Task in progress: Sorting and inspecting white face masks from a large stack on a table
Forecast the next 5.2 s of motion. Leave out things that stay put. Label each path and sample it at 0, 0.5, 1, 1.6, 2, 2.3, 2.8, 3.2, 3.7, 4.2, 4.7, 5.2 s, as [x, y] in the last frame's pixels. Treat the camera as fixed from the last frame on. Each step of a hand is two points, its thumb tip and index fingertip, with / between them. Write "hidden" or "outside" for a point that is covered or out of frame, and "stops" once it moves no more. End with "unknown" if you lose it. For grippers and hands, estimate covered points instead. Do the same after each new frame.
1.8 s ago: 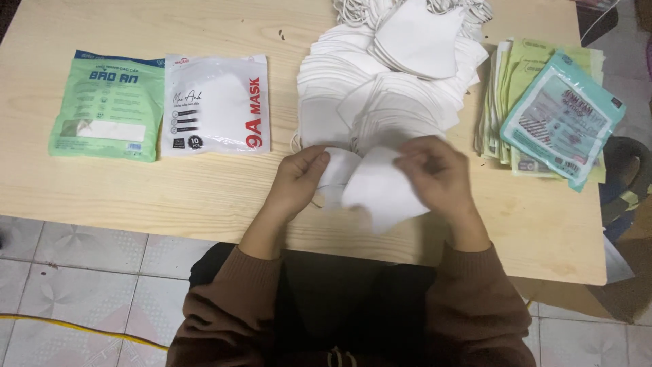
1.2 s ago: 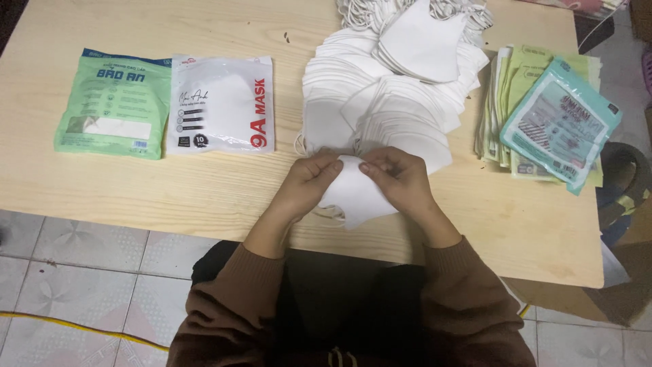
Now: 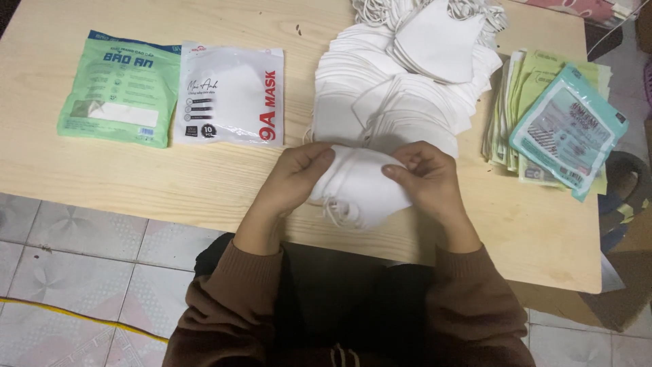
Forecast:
small stack of white face masks: [334, 179] [358, 187] [355, 180] [359, 188] [358, 179] [357, 177] [343, 173] [356, 185] [359, 180] [362, 180] [342, 175] [358, 185]
white face mask: hidden hidden hidden hidden [408, 153] [409, 153] [396, 173] [362, 187] hidden hidden hidden hidden
white face mask: hidden hidden hidden hidden hidden hidden hidden hidden hidden [408, 151] [390, 179] [361, 186]
left hand: [330, 149]/[344, 146] [343, 154]/[353, 148] [336, 149]/[346, 144] [346, 153]/[357, 147] [339, 154]/[347, 142] [339, 153]/[346, 140] [337, 148]/[345, 139] [341, 149]/[350, 142] [347, 154]/[352, 142] [347, 154]/[353, 143] [341, 149]/[347, 140] [350, 155]/[353, 145]
right hand: [390, 168]/[397, 156] [375, 165]/[382, 156] [396, 160]/[402, 155] [373, 165]/[378, 160] [416, 144]/[428, 127] [417, 148]/[433, 132] [415, 156]/[429, 149] [371, 166]/[377, 157] [393, 144]/[402, 131] [423, 143]/[429, 132] [410, 154]/[417, 147] [371, 159]/[375, 153]

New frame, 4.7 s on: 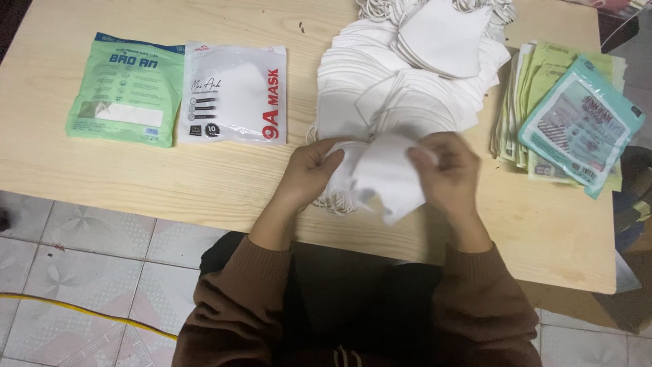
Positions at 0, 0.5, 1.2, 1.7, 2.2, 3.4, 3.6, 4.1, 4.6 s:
small stack of white face masks: [344, 173] [361, 183] [359, 172] [354, 168] [359, 182] [356, 162] [350, 160] [362, 176] [362, 176]
white face mask: [393, 177] [364, 184] hidden hidden hidden hidden hidden hidden hidden
white face mask: hidden hidden [409, 147] [416, 145] [361, 184] hidden hidden hidden hidden
white face mask: hidden hidden hidden hidden hidden [430, 135] [413, 163] [372, 177] hidden
left hand: [343, 147]/[349, 138] [352, 153]/[356, 143] [337, 158]/[345, 126] [333, 156]/[347, 149] [355, 159]/[353, 153] [333, 144]/[332, 137] [334, 141]/[337, 133] [346, 145]/[356, 142] [349, 146]/[357, 141]
right hand: [414, 151]/[420, 145] [374, 157]/[379, 151] [419, 144]/[434, 131] [435, 137]/[448, 135] [370, 163]/[376, 153] [462, 131]/[476, 134] [445, 148]/[460, 143] [390, 157]/[395, 147] [386, 156]/[393, 150]

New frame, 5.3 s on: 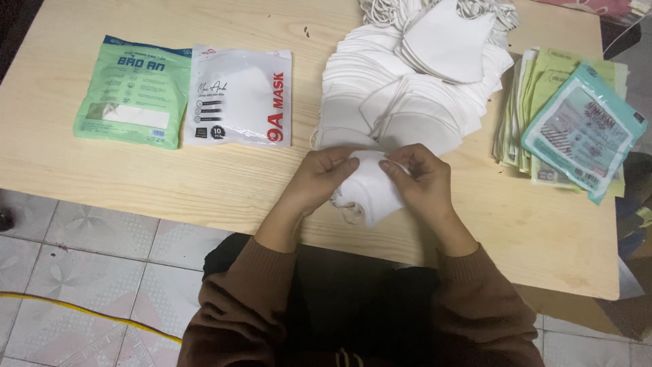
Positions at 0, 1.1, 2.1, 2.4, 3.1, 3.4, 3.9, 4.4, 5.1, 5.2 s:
small stack of white face masks: [367, 186] [368, 177] [347, 179] [362, 180] [366, 176] [364, 174] [360, 181] [366, 181] stops
white face mask: hidden [408, 147] [389, 177] [372, 178] hidden hidden hidden hidden hidden hidden
white face mask: hidden hidden hidden hidden [405, 143] [432, 126] [375, 181] hidden hidden hidden
left hand: [360, 156]/[367, 149] [345, 147]/[352, 141] [343, 145]/[351, 140] [347, 149]/[354, 143] [346, 147]/[352, 138] [342, 147]/[349, 138] [341, 147]/[353, 141] [345, 148]/[353, 141] stops
right hand: [387, 161]/[392, 157] [425, 144]/[432, 136] [407, 152]/[421, 149] [387, 158]/[395, 156] [420, 144]/[432, 136] [464, 133]/[478, 138] [393, 163]/[400, 155] [386, 162]/[392, 157] stops

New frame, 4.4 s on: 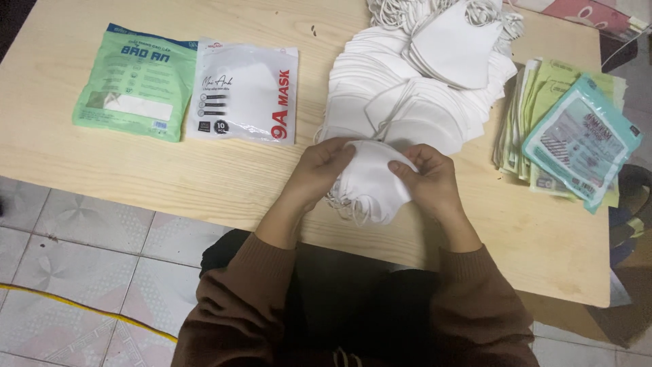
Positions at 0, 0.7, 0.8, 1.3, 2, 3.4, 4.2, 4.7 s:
right hand: [391, 163]/[398, 158] [391, 165]/[396, 159] [390, 165]/[395, 159] [420, 149]/[439, 127] [380, 166]/[387, 162] [392, 165]/[400, 160] [429, 143]/[450, 123] [428, 146]/[447, 133]

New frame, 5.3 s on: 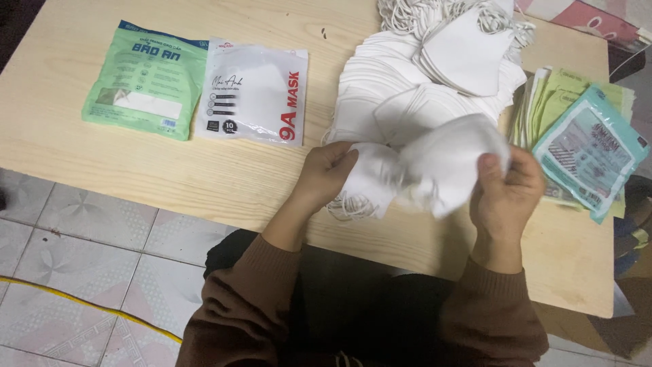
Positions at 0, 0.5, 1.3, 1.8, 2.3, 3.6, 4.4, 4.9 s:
small stack of white face masks: [369, 179] [369, 187] [370, 186] [366, 182] [348, 159] [375, 178] [367, 168] [372, 187]
white face mask: [452, 163] [381, 184] hidden hidden hidden hidden hidden hidden
white face mask: hidden hidden hidden hidden hidden [412, 152] [452, 167] [385, 188]
left hand: [355, 153]/[368, 150] [353, 143]/[365, 148] [342, 151]/[355, 146] [348, 149]/[345, 130] [293, 124]/[294, 119] [354, 151]/[362, 146] [348, 146]/[355, 141] [356, 149]/[367, 147]
right hand: [483, 158]/[495, 150] [401, 166]/[408, 158] [396, 162]/[398, 158] [405, 153]/[395, 155] [348, 186]/[374, 137] [417, 150]/[424, 141] [499, 158]/[510, 154] [403, 165]/[407, 154]

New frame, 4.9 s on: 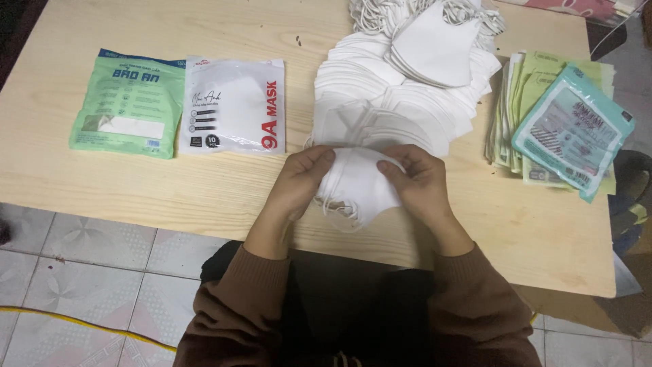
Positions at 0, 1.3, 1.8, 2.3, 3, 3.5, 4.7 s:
small stack of white face masks: [352, 187] [358, 184] [351, 179] [340, 172] [355, 189] [351, 177] [339, 179]
white face mask: hidden hidden [391, 156] [405, 180] [359, 188] hidden hidden
left hand: [332, 150]/[344, 148] [344, 160]/[347, 149] [333, 156]/[338, 144] [325, 152]/[332, 140] [348, 164]/[352, 152] [326, 151]/[330, 139] [331, 154]/[336, 144]
right hand: [381, 162]/[383, 151] [380, 156]/[383, 149] [405, 145]/[412, 142] [430, 173]/[444, 160] [372, 170]/[376, 159] [393, 154]/[395, 137] [426, 157]/[434, 149]

